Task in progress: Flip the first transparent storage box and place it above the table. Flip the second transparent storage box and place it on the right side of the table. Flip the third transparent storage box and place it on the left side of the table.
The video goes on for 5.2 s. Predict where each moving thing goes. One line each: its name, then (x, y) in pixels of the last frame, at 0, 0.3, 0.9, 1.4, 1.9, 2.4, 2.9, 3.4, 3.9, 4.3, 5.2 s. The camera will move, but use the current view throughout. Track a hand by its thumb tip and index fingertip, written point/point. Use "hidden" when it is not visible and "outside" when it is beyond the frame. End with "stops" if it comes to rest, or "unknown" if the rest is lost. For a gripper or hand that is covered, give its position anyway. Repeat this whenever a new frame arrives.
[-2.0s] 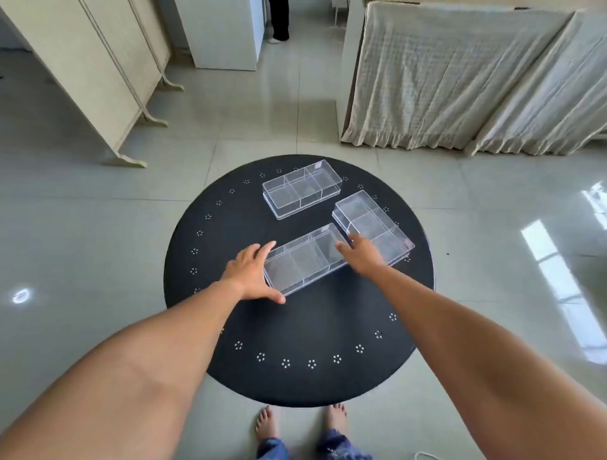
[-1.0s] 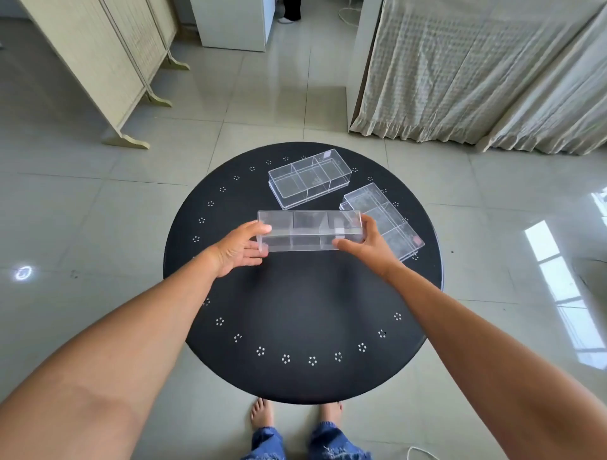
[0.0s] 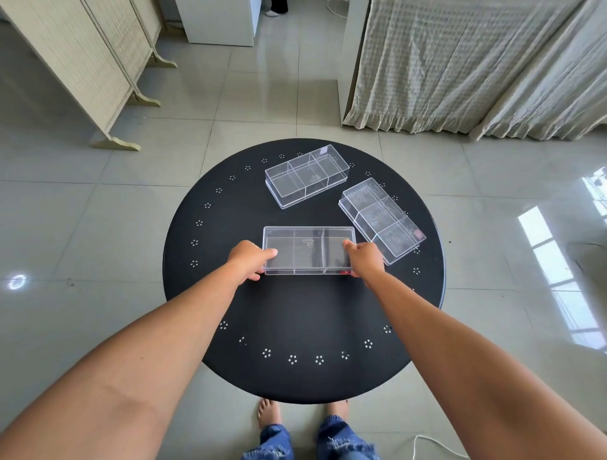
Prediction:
clear plastic three-compartment box: (382, 220) (382, 220) (382, 220) (383, 215) (391, 202) (387, 199) (385, 204) stops
clear plastic three-compartment box: (306, 175) (306, 175) (306, 175) (306, 175) (306, 175) (306, 175) (306, 175) (306, 175) (306, 175) (307, 174) (310, 160)
left hand: (274, 251)/(264, 261) (268, 249)/(261, 243) (331, 213)/(329, 193) (353, 211)/(351, 186) (356, 200)/(362, 169) (367, 188)/(348, 179) (360, 196)/(347, 191) (356, 196)/(350, 191) (316, 171)/(322, 163) (293, 208)/(267, 157) (285, 136)/(281, 158)
right hand: (346, 240)/(355, 258) (354, 244)/(357, 258) (381, 254)/(437, 237) (385, 251)/(429, 221) (428, 208)/(419, 216) (425, 192)/(416, 210) (417, 202)/(420, 221) (417, 206)/(417, 223) (400, 170)/(395, 173) (333, 161)/(345, 154) (342, 166)/(345, 149)

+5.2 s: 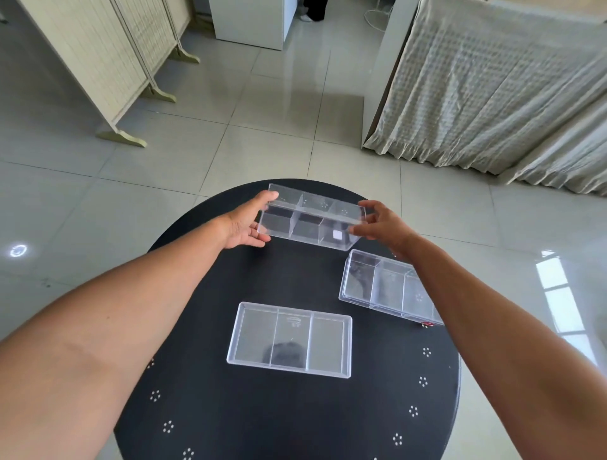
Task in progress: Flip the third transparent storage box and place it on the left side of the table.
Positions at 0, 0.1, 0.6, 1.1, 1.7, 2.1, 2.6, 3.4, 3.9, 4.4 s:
clear plastic three-compartment box: (290, 340) (290, 340) (290, 340) (290, 340) (290, 340) (290, 340) (288, 343) (175, 379) (171, 385) (173, 377)
clear plastic three-compartment box: (312, 218) (313, 219) (323, 205) (321, 213) stops
left hand: (281, 196)/(277, 211) (280, 189)/(274, 210) (285, 194)/(276, 203) (280, 213)/(282, 210) (266, 233)/(265, 218) (230, 319)/(222, 293) (228, 369)/(246, 345) (110, 392)/(126, 363) (116, 392)/(133, 360) (114, 358)/(126, 327)
right hand: (349, 233)/(357, 209) (351, 234)/(358, 209) (358, 194)/(365, 207) (363, 214)/(357, 223) (383, 231)/(378, 220) (365, 327)/(359, 319) (324, 367)/(337, 342) (220, 404)/(225, 376) (225, 405)/(237, 372) (254, 385)/(268, 355)

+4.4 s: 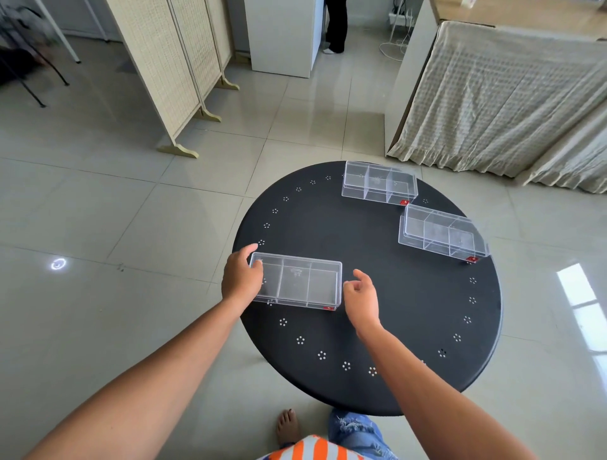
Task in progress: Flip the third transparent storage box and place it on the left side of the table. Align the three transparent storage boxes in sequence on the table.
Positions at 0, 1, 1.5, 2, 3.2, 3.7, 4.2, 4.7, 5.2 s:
clear plastic three-compartment box: (443, 233) (443, 231) (424, 229) (336, 221) (302, 227) stops
clear plastic three-compartment box: (379, 183) (379, 183) (379, 183) (379, 183) (379, 183) (379, 183) (379, 181) (350, 178) (307, 186)
left hand: (255, 261)/(257, 245) (413, 230)/(396, 216) (390, 224)/(392, 220) (296, 223)/(300, 218) (286, 199)/(285, 186) (346, 181)/(338, 172) (359, 169)/(344, 171) (326, 169)/(313, 167) (275, 183)/(278, 183)
right hand: (349, 287)/(353, 273) (485, 239)/(488, 244) (460, 243)/(454, 238) (373, 237)/(368, 229) (367, 223)/(372, 215) (423, 199)/(425, 194) (408, 185)/(413, 185) (378, 185)/(375, 182) (337, 188)/(335, 186)

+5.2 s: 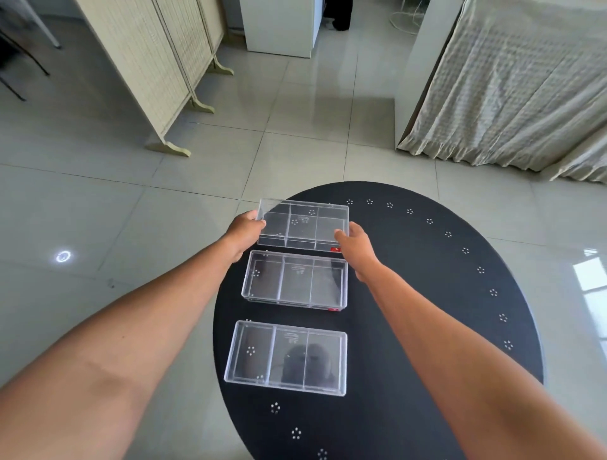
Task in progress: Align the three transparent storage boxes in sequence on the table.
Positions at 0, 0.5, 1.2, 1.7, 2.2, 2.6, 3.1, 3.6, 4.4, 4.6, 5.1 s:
clear plastic three-compartment box: (287, 358) (287, 358) (287, 358) (287, 358) (287, 358) (287, 358) (287, 358) (290, 354) (286, 344) (287, 339) (287, 333)
left hand: (263, 225)/(267, 221) (256, 218)/(260, 222) (248, 225)/(253, 229) (248, 224)/(254, 229) (242, 248)/(249, 253) (239, 258)/(247, 260) (240, 257)/(246, 259) (233, 335)/(232, 320) (240, 337)/(248, 319) (240, 331)/(248, 311) (241, 326)/(250, 309)
right hand: (340, 232)/(337, 225) (344, 231)/(345, 233) (342, 241)/(330, 241) (344, 243)/(328, 246) (350, 274)/(342, 285) (343, 284)/(331, 290) (344, 283)/(342, 292) (344, 342)/(346, 354) (339, 347)/(322, 339) (338, 345)/(321, 334) (337, 339)/(320, 326)

